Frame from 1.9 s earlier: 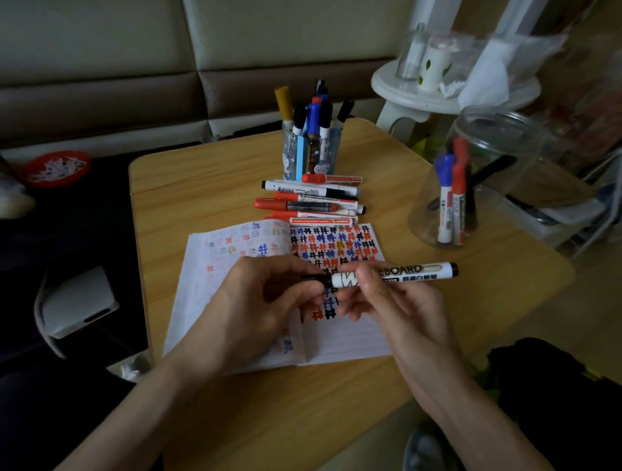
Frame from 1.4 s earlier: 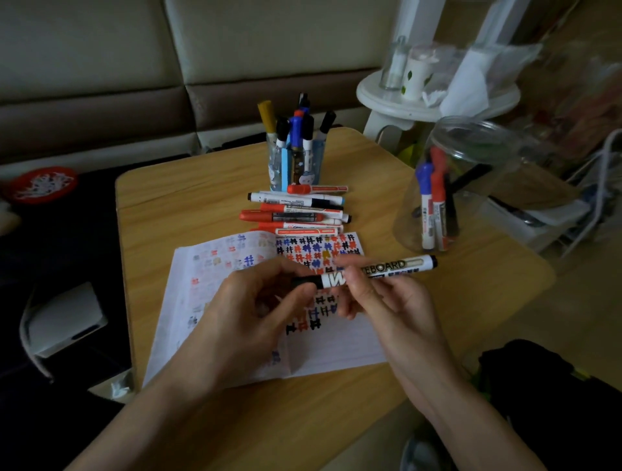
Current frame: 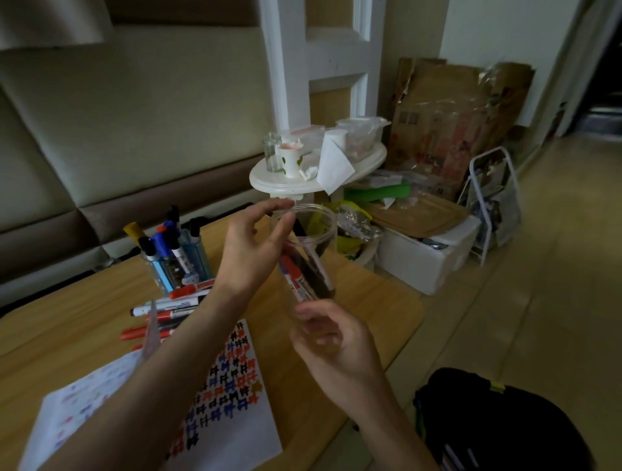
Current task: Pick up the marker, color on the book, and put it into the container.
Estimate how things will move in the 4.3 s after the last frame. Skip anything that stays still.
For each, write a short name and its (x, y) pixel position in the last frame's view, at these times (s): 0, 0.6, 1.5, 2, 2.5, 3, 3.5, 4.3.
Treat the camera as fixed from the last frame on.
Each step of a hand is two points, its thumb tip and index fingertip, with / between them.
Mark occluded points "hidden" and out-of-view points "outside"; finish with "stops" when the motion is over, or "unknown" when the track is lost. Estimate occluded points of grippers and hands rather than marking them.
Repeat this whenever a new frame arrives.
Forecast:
red-capped white whiteboard marker: (188, 334) (188, 334) (194, 332) (187, 321) (215, 360) (223, 364) (229, 365) (248, 375)
left hand: (292, 213)/(293, 201) (158, 350)/(162, 326) (194, 342)/(186, 320) (185, 325)/(183, 315) (169, 401)/(177, 374) (156, 405)/(179, 393) (171, 414)/(189, 391) (158, 410)/(172, 393)
right hand: (292, 333)/(293, 311) (256, 351)/(255, 333) (230, 371)/(225, 355) (223, 365)/(226, 348) (223, 348)/(219, 362) (198, 369)/(201, 394) (197, 378)/(200, 380) (205, 409)/(205, 405)

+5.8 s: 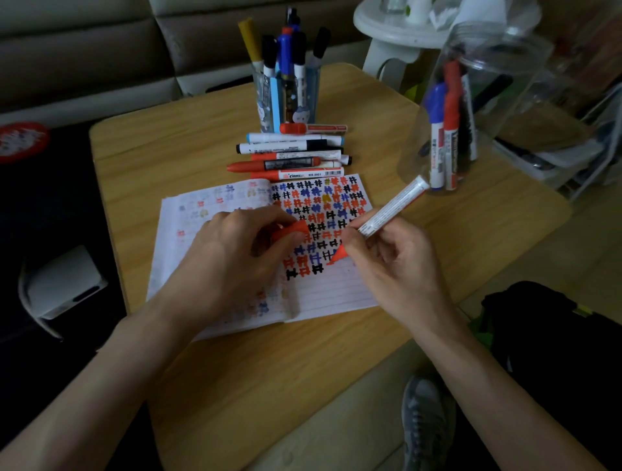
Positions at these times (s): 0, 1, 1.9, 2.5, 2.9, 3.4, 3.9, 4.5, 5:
red-capped white whiteboard marker: (380, 219) (379, 220) (401, 201) (367, 216) (358, 205) outside (484, 41) (471, 99) (471, 99)
left hand: (302, 231)/(301, 226) (307, 232)/(304, 225) (309, 234)/(311, 215) (311, 226)/(326, 214) (320, 210)/(327, 197) outside outside (316, 137)/(323, 111) (242, 170)/(241, 153)
right hand: (343, 235)/(344, 239) (343, 237)/(345, 246) (367, 209)/(362, 206) (358, 214)/(337, 217) (363, 204)/(346, 198) (425, 165)/(448, 129) (450, 155)/(471, 122) (431, 174)/(446, 143) (386, 186)/(397, 158)

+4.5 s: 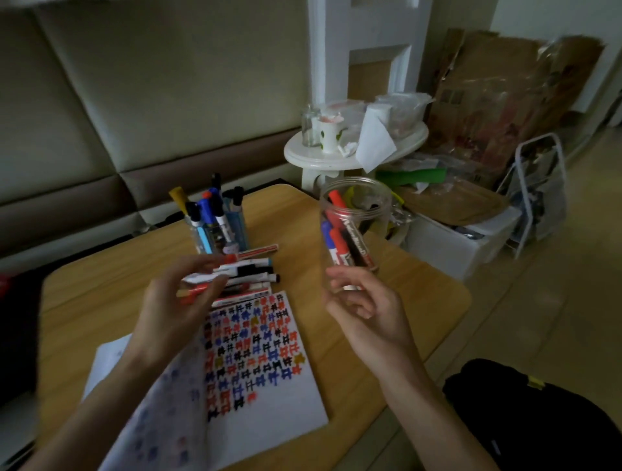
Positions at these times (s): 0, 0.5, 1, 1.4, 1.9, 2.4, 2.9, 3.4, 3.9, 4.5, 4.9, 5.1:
red marker with black barrel: (200, 300) (200, 300) (231, 303) (267, 339) (292, 343) (297, 351) (294, 353) (295, 354) (300, 353) (273, 352) (270, 360) (267, 360)
left hand: (225, 280)/(229, 258) (171, 309)/(171, 293) (188, 329)/(197, 313) (213, 371)/(230, 354) (198, 375)/(212, 356) (203, 377)/(215, 356) (201, 378)/(213, 356) (201, 380)/(215, 356) (205, 378)/(214, 356) (216, 389)/(225, 360) (220, 384)/(231, 362) (219, 389)/(234, 363)
right hand: (321, 300)/(326, 275) (288, 314)/(290, 291) (260, 322)/(260, 316) (260, 334)/(254, 350) (265, 361)/(263, 355) (265, 370)/(264, 372) (262, 373)/(262, 377) (261, 375)/(265, 378) (268, 371)/(270, 377) (261, 367)/(257, 361) (249, 384)/(249, 370) (246, 381)/(246, 377)

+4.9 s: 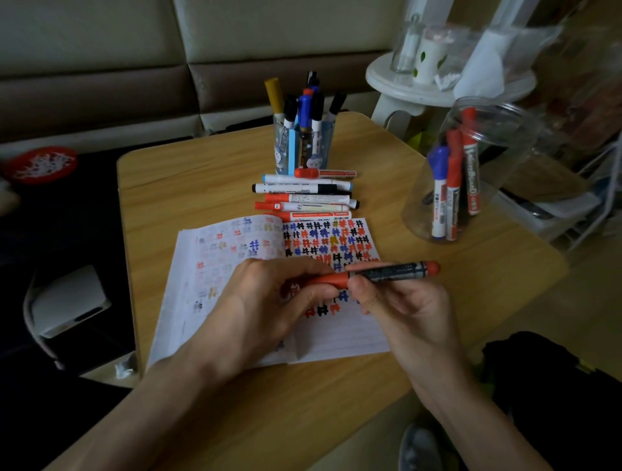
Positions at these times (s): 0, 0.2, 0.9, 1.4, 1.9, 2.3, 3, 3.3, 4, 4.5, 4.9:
red marker with black barrel: (371, 275) (367, 274) (492, 287) outside hidden hidden hidden hidden hidden hidden hidden
slim red and white marker: (310, 216) (310, 216) (310, 216) (310, 216) (310, 216) (310, 216) (313, 217) (309, 216) (368, 245) (369, 254) (373, 257)
left hand: (337, 282)/(337, 267) (334, 287)/(339, 269) (400, 321)/(395, 288) (465, 343)/(485, 329) (422, 305)/(431, 295) (298, 217)/(298, 202) (295, 217)/(287, 208) (292, 220)/(291, 207) (339, 254)/(339, 243) (335, 269)/(340, 263) (332, 274)/(343, 278)
right hand: (358, 290)/(354, 278) (354, 288)/(350, 285) (495, 282)/(480, 266) outside (523, 299)/(524, 286) (381, 251)/(380, 243) (353, 238)/(351, 231) (358, 241)/(355, 234) (359, 241)/(348, 251) (355, 244)/(351, 280) (353, 250)/(352, 282)

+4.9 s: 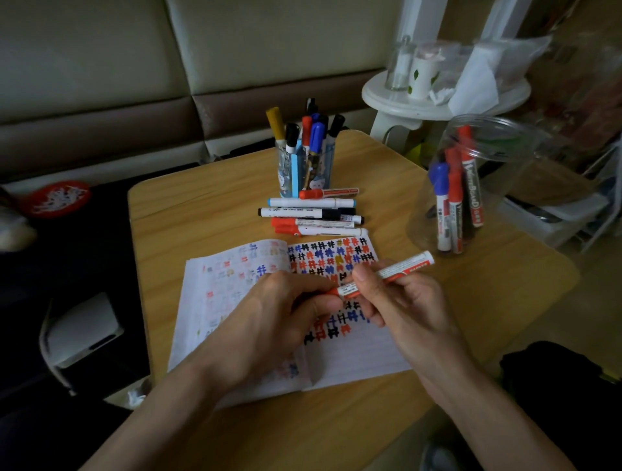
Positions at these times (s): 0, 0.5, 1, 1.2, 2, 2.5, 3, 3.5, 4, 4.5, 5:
slim red and white marker: (379, 277) (376, 275) (383, 276) (381, 272) (463, 237) (407, 277) (406, 285) (411, 282) (405, 288) stops
left hand: (339, 298)/(350, 299) (340, 295)/(336, 307) (345, 297)/(346, 313) (351, 296)/(350, 305) (291, 277)/(290, 298) (319, 288)/(318, 279) (320, 293)/(321, 280) (316, 292)/(320, 275) (319, 301)/(318, 283) stops
right hand: (358, 272)/(359, 303) (368, 265)/(349, 281) (372, 270)/(358, 288) (373, 265)/(357, 276) (458, 234)/(443, 235) (396, 273)/(382, 280) (379, 292)/(376, 305) (379, 296)/(377, 305) (370, 304)/(368, 300) (372, 303)/(372, 305) (371, 304)/(372, 307)

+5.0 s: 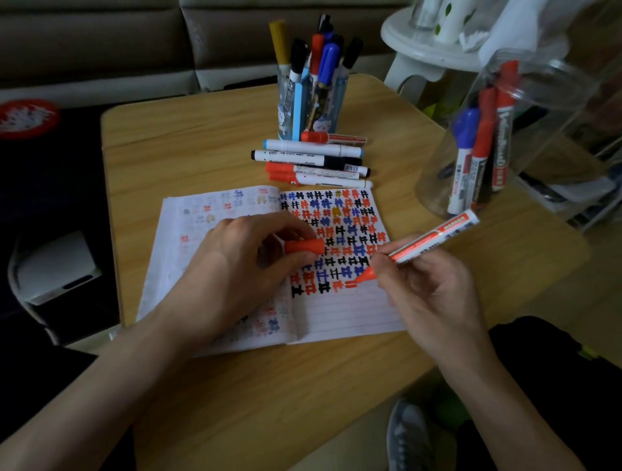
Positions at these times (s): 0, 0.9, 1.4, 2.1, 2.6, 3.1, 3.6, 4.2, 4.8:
slim red and white marker: (416, 247) (413, 250) (434, 234) (391, 242) (396, 238) (391, 233) (396, 187) outside (563, 87)
left hand: (319, 255)/(318, 236) (321, 254)/(319, 234) (326, 258)/(319, 232) (333, 256)/(339, 236) (333, 249)/(342, 236) (337, 243)/(342, 232) (352, 185)/(358, 181) outside (587, 47)/(582, 26)
right hand: (373, 262)/(374, 265) (371, 262)/(375, 268) (402, 241)/(393, 240) (393, 241)/(365, 239) (387, 240)/(364, 239) (381, 237)/(362, 241) (444, 206)/(430, 192) (478, 211)/(494, 182) (503, 224)/(519, 195)

